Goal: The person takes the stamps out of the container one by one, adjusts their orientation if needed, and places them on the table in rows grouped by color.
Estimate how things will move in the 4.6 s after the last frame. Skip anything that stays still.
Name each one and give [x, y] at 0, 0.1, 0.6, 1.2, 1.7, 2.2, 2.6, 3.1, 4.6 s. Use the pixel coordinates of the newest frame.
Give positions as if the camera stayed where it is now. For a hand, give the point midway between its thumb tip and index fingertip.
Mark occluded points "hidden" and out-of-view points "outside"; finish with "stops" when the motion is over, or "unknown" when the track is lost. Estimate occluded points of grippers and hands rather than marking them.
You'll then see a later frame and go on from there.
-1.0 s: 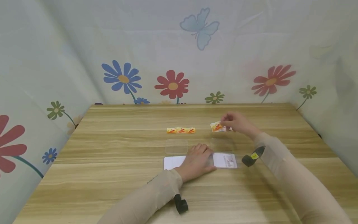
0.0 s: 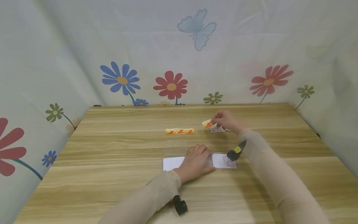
yellow and orange stamp: [208, 124] [207, 124] [204, 126] [200, 129] stops
right hand: [208, 121] [207, 121] [204, 123] [200, 126] [200, 127] [201, 128] [200, 128] [202, 124] [214, 122]

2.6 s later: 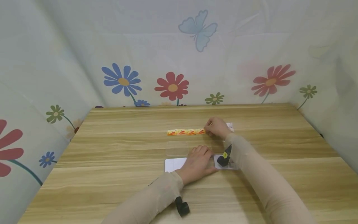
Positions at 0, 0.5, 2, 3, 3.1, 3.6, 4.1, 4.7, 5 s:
right hand: [202, 128] [204, 125] [216, 123] [223, 133] [224, 134] [226, 140] [228, 145] [228, 150] [227, 152]

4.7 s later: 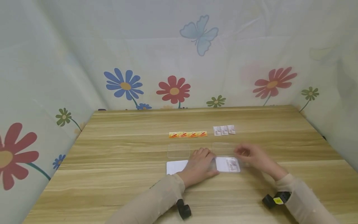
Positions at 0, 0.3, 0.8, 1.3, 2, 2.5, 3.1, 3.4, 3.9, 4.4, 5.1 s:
white and purple stamp: [233, 165] [233, 165] [233, 165] [233, 165] [233, 165] [233, 164] [233, 165] [233, 165] [234, 164] [235, 163] [240, 158]

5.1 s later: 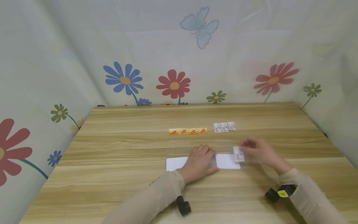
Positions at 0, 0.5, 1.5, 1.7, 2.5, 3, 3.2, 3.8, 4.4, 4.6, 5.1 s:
white and purple stamp: [239, 154] [241, 145] [246, 133] [246, 131] [245, 126] [243, 125] [241, 125] stops
right hand: [235, 147] [236, 137] [240, 126] [240, 124] [239, 120] stops

